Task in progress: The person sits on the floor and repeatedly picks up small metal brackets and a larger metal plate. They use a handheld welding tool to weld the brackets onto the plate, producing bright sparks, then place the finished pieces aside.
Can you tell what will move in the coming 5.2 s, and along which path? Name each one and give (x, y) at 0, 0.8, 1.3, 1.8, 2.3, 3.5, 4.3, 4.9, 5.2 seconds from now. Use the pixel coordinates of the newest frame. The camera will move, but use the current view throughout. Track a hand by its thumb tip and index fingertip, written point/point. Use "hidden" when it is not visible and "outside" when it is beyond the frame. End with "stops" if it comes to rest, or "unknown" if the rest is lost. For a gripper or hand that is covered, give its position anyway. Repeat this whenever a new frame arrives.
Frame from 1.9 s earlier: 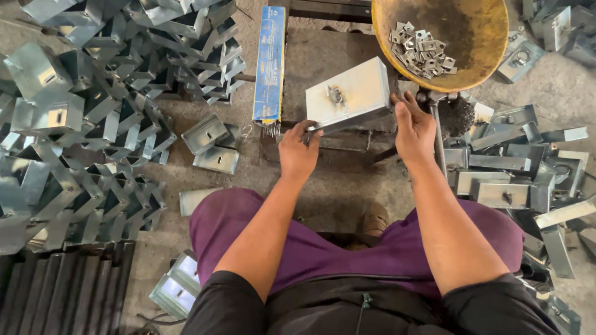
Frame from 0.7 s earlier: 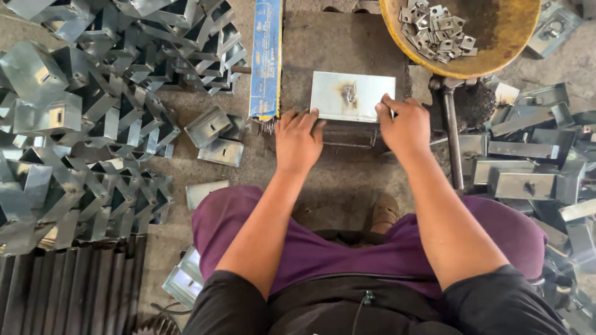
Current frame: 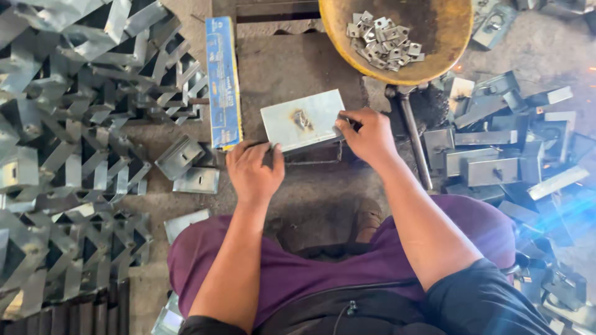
small metal bracket with hole: hidden hidden (402, 46) (312, 159) (320, 151) (320, 162) (288, 145) (283, 147) (283, 149)
longer metal bracket with hole: hidden hidden hidden (325, 140) (390, 49) (395, 30) (395, 30) (395, 30) hidden
black welding electrode holder: hidden hidden hidden hidden hidden (515, 232) (513, 104) (344, 156) (328, 165)
left hand: (276, 146)/(269, 144) (279, 143)/(274, 139) (284, 145)/(281, 140) (297, 150)/(316, 145) (315, 156)/(320, 148) (320, 163)/(317, 163) (285, 150)/(288, 156) (281, 149)/(282, 160) (281, 151)/(282, 162)
right hand: (342, 121)/(346, 111) (378, 70)/(385, 58) (395, 42)/(398, 38) (317, 147)/(316, 140) (376, 64)/(388, 36) (516, 211)/(512, 221) (515, 108)/(509, 96) (329, 180)/(348, 150) (316, 187)/(331, 146)

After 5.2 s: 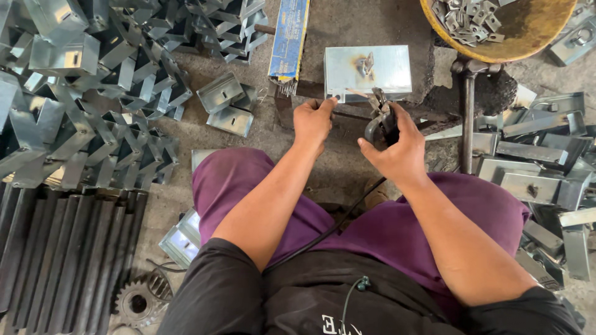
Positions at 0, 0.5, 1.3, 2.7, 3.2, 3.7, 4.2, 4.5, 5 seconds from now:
small metal bracket with hole: (337, 97) (338, 96) hidden (342, 100) (342, 99) (343, 98) (350, 100) (350, 100) hidden
black welding electrode holder: (382, 122) (382, 122) (382, 125) (383, 124) (384, 126) (397, 114) (379, 123) (350, 141) (359, 134)
left hand: (334, 98)/(331, 110) (335, 99)/(331, 111) (337, 101)/(336, 107) (335, 104)/(334, 111) (335, 104)/(335, 107) (338, 99)/(333, 110) (328, 92)/(330, 108) (281, 71)/(284, 84) (263, 64)/(266, 69)
right hand: (362, 140)/(392, 102) (363, 141)/(392, 104) (363, 142)/(388, 107) (364, 143)/(392, 106) (365, 143)/(387, 109) (371, 132)/(401, 97) (368, 137)/(394, 109) (347, 153)/(363, 126) (351, 148)/(365, 121)

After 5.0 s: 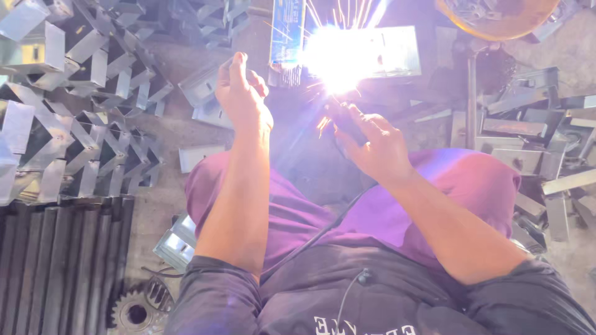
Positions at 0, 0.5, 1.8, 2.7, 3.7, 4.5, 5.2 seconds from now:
galvanized metal box with welded center: (380, 53) (380, 53) (380, 53) (328, 88) (338, 60) (347, 81) (365, 70)
small metal bracket with hole: hidden hidden hidden (288, 101) (328, 22) (380, 48) hidden
black welding electrode holder: (346, 121) (349, 121) (470, 87) (484, 97) (471, 83) (440, 78) (418, 79)
left hand: (239, 55)/(243, 60) (241, 54)/(246, 57) (367, 107)/(364, 89) (346, 118)/(379, 98) (328, 77)/(276, 43) (313, 109)/(310, 39) (324, 148)/(336, 138)
right hand: (340, 136)/(352, 107) (341, 134)/(352, 107) (506, 75)/(471, 80) (521, 78)/(497, 80) (497, 68)/(479, 72) (416, 89)/(446, 67) (390, 100)/(436, 59)

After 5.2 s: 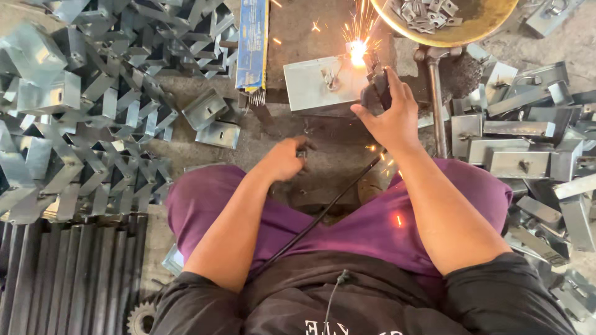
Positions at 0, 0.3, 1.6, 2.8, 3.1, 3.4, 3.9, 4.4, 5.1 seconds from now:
small metal bracket with hole: (302, 154) hidden (291, 114) hidden hidden hidden hidden (294, 117) (307, 122)
black welding electrode holder: (376, 86) (375, 84) (366, 109) (336, 126) (331, 127) (334, 127) (336, 122) (338, 116) (307, 151)
left hand: (301, 161)/(313, 149) (306, 155)/(309, 145) (292, 117)/(295, 125) (295, 119)/(295, 122) (295, 118)/(296, 122) (295, 119)/(294, 121) (295, 119)/(295, 126) (296, 117)/(295, 127) (225, 107)/(232, 120)
right hand: (354, 108)/(389, 66) (353, 108)/(389, 68) (346, 126)/(371, 88) (323, 146)/(334, 114) (322, 148)/(334, 112) (323, 148)/(337, 112) (322, 145)/(337, 107) (333, 131)/(339, 105) (310, 164)/(310, 140)

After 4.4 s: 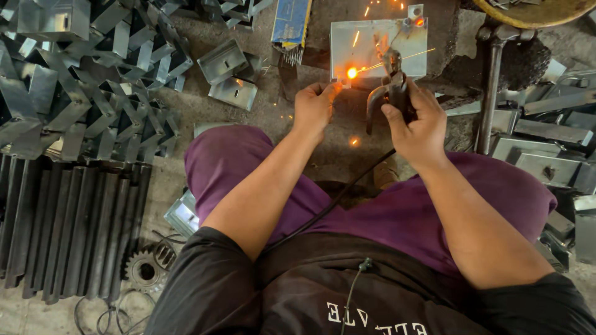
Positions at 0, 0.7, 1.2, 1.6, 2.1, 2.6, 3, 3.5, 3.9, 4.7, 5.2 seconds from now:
galvanized metal box with welded center: (378, 49) (378, 49) (378, 49) (378, 49) (378, 49) (378, 49) (378, 49) (378, 49) (372, 70) hidden hidden
small metal bracket with hole: (415, 11) (415, 11) (415, 11) (415, 11) (415, 11) (415, 11) (415, 11) (415, 11) (379, 46) hidden hidden
small metal bracket with hole: (344, 83) (357, 90) (357, 90) (357, 90) (357, 90) (357, 90) (357, 90) (357, 90) hidden hidden hidden
black welding electrode holder: (392, 90) (351, 123) (357, 119) (358, 119) (360, 118) (407, 92) (573, 154) (493, 261) (482, 268) (488, 274) hidden
left hand: (337, 83)/(334, 94) (265, 58)/(270, 74) (257, 47)/(265, 58) (257, 49)/(263, 47) (258, 48)/(269, 60) (295, 80)/(302, 86) (391, 113)/(397, 106) (369, 92)/(381, 98) (348, 66)/(345, 74) outside (494, 116)/(482, 107)
right hand: (383, 105)/(396, 78) (350, 137)/(357, 112) (352, 131)/(360, 105) (351, 131)/(362, 102) (354, 132)/(365, 103) (409, 98)/(430, 73) outside/(579, 150) (505, 260)/(486, 251) (495, 273)/(471, 275) (503, 303)/(491, 302) outside

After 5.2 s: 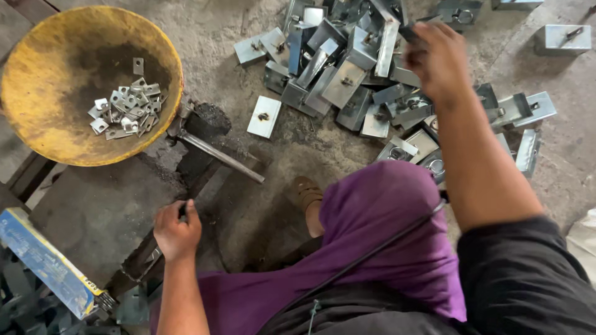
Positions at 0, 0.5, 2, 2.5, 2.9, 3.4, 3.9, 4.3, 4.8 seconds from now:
second galvanized metal box: (376, 121) (376, 121) (299, 99) (144, 216) (171, 198) (163, 218) (159, 215) stops
left hand: (190, 199)/(184, 202) (186, 207)/(173, 214) (214, 217)/(202, 216) (158, 271)/(151, 271) (188, 248)/(161, 252) (171, 263)/(166, 266) (167, 273)/(160, 275) (169, 282)/(164, 286) (173, 278)/(171, 278)
right hand: (420, 32)/(416, 35) (364, 120)/(368, 125) (306, 91)/(308, 76) (176, 183)/(160, 161) (199, 171)/(196, 157) (187, 180)/(178, 159) (156, 104)/(160, 86) (170, 100)/(162, 92) (167, 106)/(154, 104)

